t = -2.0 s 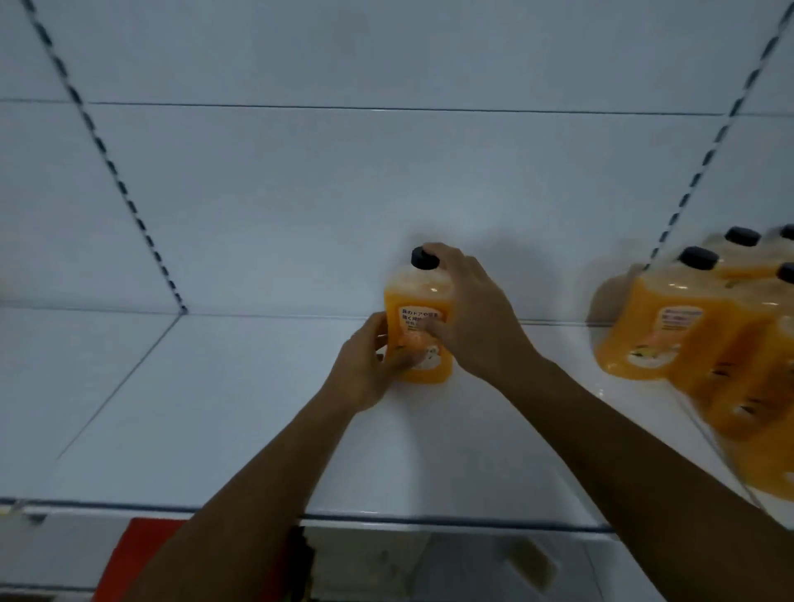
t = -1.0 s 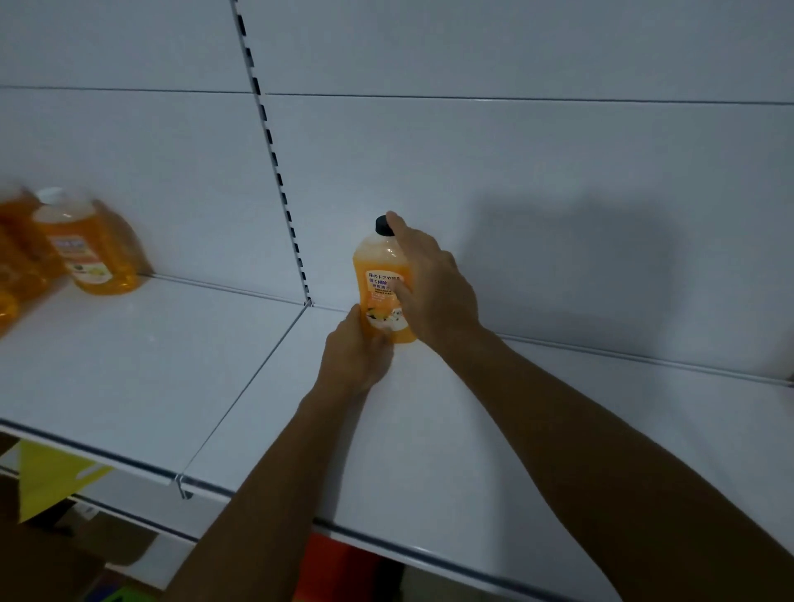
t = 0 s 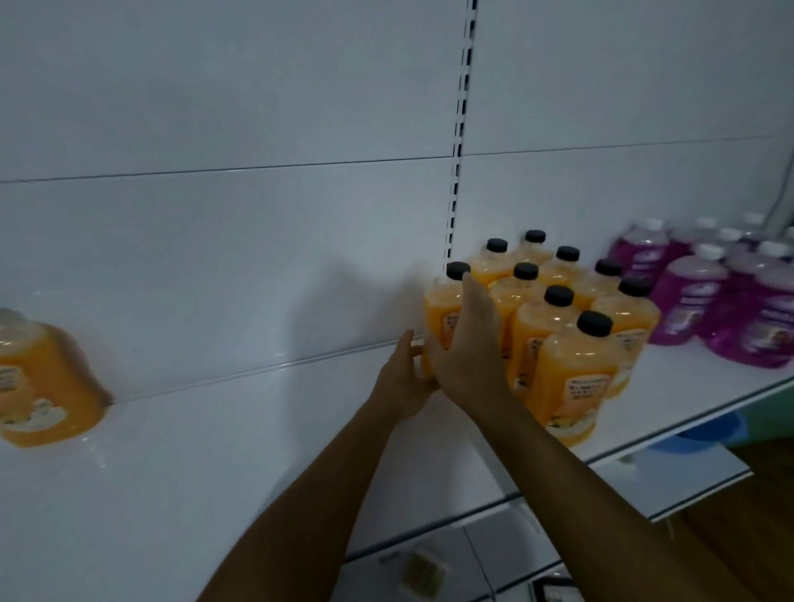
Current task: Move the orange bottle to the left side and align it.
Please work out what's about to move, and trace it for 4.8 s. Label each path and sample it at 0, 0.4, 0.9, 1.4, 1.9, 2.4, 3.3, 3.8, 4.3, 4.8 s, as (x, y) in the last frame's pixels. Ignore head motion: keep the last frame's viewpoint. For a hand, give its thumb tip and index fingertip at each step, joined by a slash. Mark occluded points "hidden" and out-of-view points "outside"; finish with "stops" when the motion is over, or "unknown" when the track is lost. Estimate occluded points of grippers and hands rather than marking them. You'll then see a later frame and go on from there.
orange bottle with black cap: (447, 317) (428, 327) (125, 399) (0, 413) (23, 405) stops
orange bottle with black cap: (574, 382) (574, 382) hidden hidden hidden hidden (563, 374) (464, 361) (208, 358) (134, 350)
left hand: (445, 369)/(417, 333) (432, 349)/(423, 346) (154, 429)/(124, 398) (7, 446)/outside (6, 442)/(2, 416) (182, 434)/(155, 395) (576, 422)/(551, 384) (456, 394)/(450, 369) (188, 390)/(178, 356) (141, 387)/(118, 362)
right hand: (429, 326)/(467, 270) (428, 310)/(442, 262) (103, 374)/(109, 314) outside outside (176, 357)/(188, 317) (549, 348)/(577, 294) (459, 366)/(473, 300) (188, 360)/(202, 301) (117, 350)/(131, 304)

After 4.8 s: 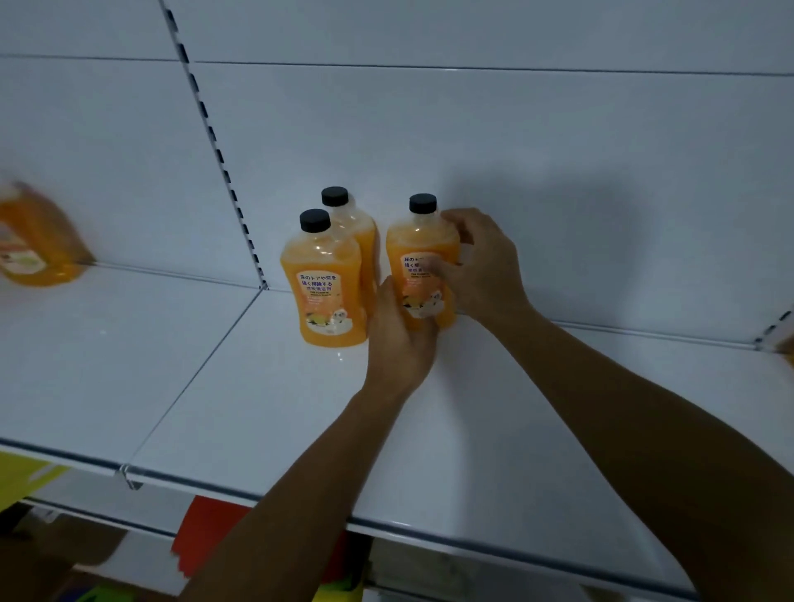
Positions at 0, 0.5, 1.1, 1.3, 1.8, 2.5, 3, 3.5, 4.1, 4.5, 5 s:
orange bottle with black cap: (422, 264) (410, 261) (411, 246) stops
orange bottle with black cap: outside outside outside outside outside (659, 360) (416, 300) (411, 289) (402, 288) (392, 296) (392, 296)
left hand: (432, 304)/(419, 273) (441, 329)/(406, 281) (785, 490)/(730, 409) outside outside (598, 377)/(598, 309) (414, 335)/(407, 281) (396, 338)/(374, 282) (409, 354)/(384, 304) (472, 366)/(463, 330) outside
right hand: (422, 262)/(441, 219) (414, 259)/(436, 216) outside outside outside (644, 322)/(668, 256) (412, 288)/(423, 233) (406, 280)/(425, 232) (405, 278)/(428, 231) (486, 291)/(520, 236) outside

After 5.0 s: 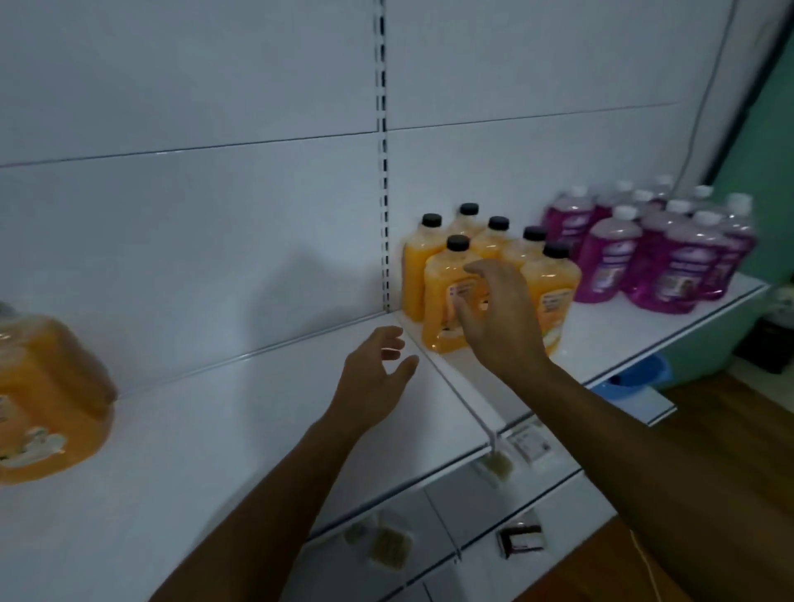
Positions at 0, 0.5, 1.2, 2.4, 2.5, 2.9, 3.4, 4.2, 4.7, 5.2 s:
orange bottle with black cap: (551, 293) (542, 305) (353, 336) (113, 346) (124, 321) stops
orange bottle with black cap: (449, 295) (449, 295) (449, 295) (449, 295) (449, 295) (449, 295) (434, 290) (147, 364) (119, 370) (122, 380)
left hand: (416, 355)/(404, 330) (537, 347)/(525, 297) (352, 366)/(319, 324) (188, 396)/(154, 362) (222, 390)/(195, 358) (410, 334)/(395, 304) (445, 315)/(433, 298) (151, 401)/(121, 384) (143, 419)/(134, 431) (322, 356)/(309, 336)
right hand: (456, 293)/(465, 264) (541, 300)/(567, 251) (344, 325)/(354, 276) (133, 348)/(134, 281) (180, 339)/(189, 275) (404, 266)/(411, 225) (423, 291)/(433, 224) (104, 373)/(128, 305) (67, 380)/(101, 302) (333, 293)/(353, 258)

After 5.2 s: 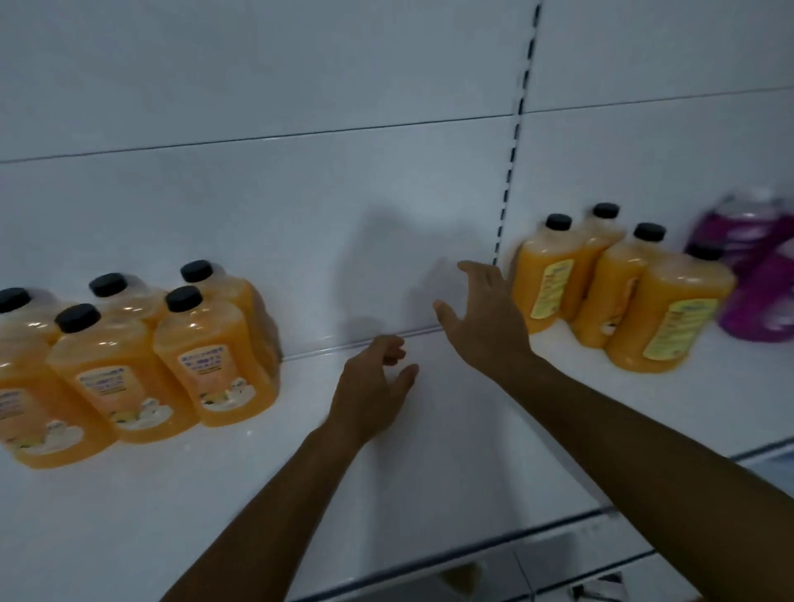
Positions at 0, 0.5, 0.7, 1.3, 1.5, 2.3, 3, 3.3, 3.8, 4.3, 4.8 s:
orange bottle with black cap: (670, 310) (670, 310) (699, 313) (533, 319) (429, 318) (320, 322) (304, 311) (301, 311) (298, 296) stops
orange bottle with black cap: (545, 276) (545, 276) (545, 276) (545, 276) (545, 276) (545, 276) (545, 276) (545, 276) (545, 276) (545, 286) (483, 305)
left hand: (416, 364)/(404, 339) (562, 338)/(549, 318) (594, 338)/(581, 318) (518, 342)/(505, 315) (424, 341)/(413, 319) (339, 378)/(326, 350) (340, 380)/(300, 333) (343, 384)/(312, 334) (478, 341)/(459, 304) (544, 336)/(527, 297) (475, 352)/(447, 295)
right hand: (436, 297)/(461, 259) (647, 261)/(696, 205) (659, 267)/(708, 236) (511, 251)/(531, 255) (414, 291)/(420, 250) (316, 320)/(296, 276) (313, 301)/(315, 269) (310, 302)/(314, 268) (512, 252)/(526, 199) (556, 267)/(560, 222) (459, 288)/(461, 249)

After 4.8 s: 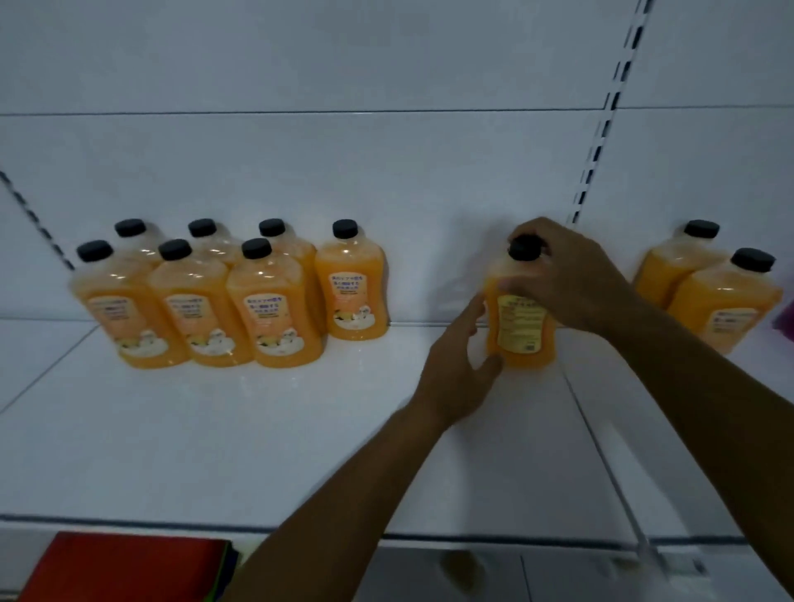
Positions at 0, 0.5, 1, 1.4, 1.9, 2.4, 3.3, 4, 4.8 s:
orange bottle with black cap: (521, 308) (347, 315) (341, 310) (356, 323) (365, 324) (339, 312) stops
orange bottle with black cap: (725, 304) (725, 304) (725, 304) (725, 304) (725, 304) (725, 304) (725, 304) (734, 314) (443, 278)
left hand: (502, 352)/(483, 289) (353, 344)/(302, 296) (346, 339)/(315, 313) (361, 352)/(339, 351) (370, 358)/(357, 316) (342, 341)/(317, 327) (558, 340)/(549, 318) (686, 309)/(654, 272) (430, 289)/(402, 250)
right hand: (495, 284)/(505, 245) (320, 289)/(331, 245) (316, 290)/(326, 234) (323, 281)/(355, 278) (336, 310)/(351, 280) (326, 307)/(330, 252) (646, 350)/(681, 344) (648, 350)/(688, 336) (433, 315)/(432, 306)

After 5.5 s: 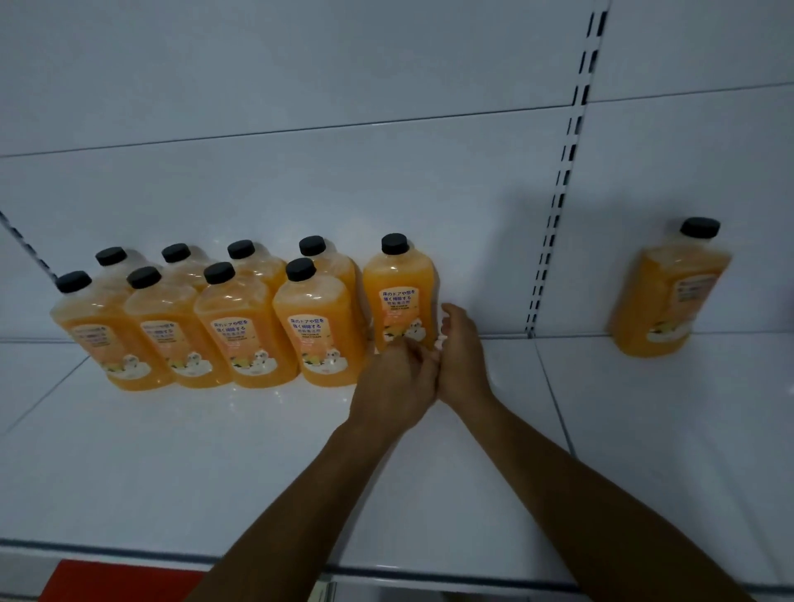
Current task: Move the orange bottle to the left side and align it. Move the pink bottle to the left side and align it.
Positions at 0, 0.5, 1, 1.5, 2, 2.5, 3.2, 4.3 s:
orange bottle with black cap: (399, 295) (403, 279) (403, 279) (403, 279) (403, 279) (403, 279) (403, 279) hidden
orange bottle with black cap: (670, 292) (668, 293) (653, 303) (441, 322) (399, 323) (396, 322) (383, 326) hidden
left hand: (429, 352)/(424, 372) (576, 357)/(561, 327) (601, 355)/(576, 308) (423, 342)/(418, 325) (391, 357)/(376, 344) (387, 360)/(371, 365) (470, 387)/(464, 375) outside
right hand: (433, 317)/(434, 315) (643, 280)/(718, 246) (628, 281)/(694, 234) (405, 316)/(454, 260) (367, 323)/(408, 262) (372, 321)/(411, 263) (485, 339)/(534, 271) outside

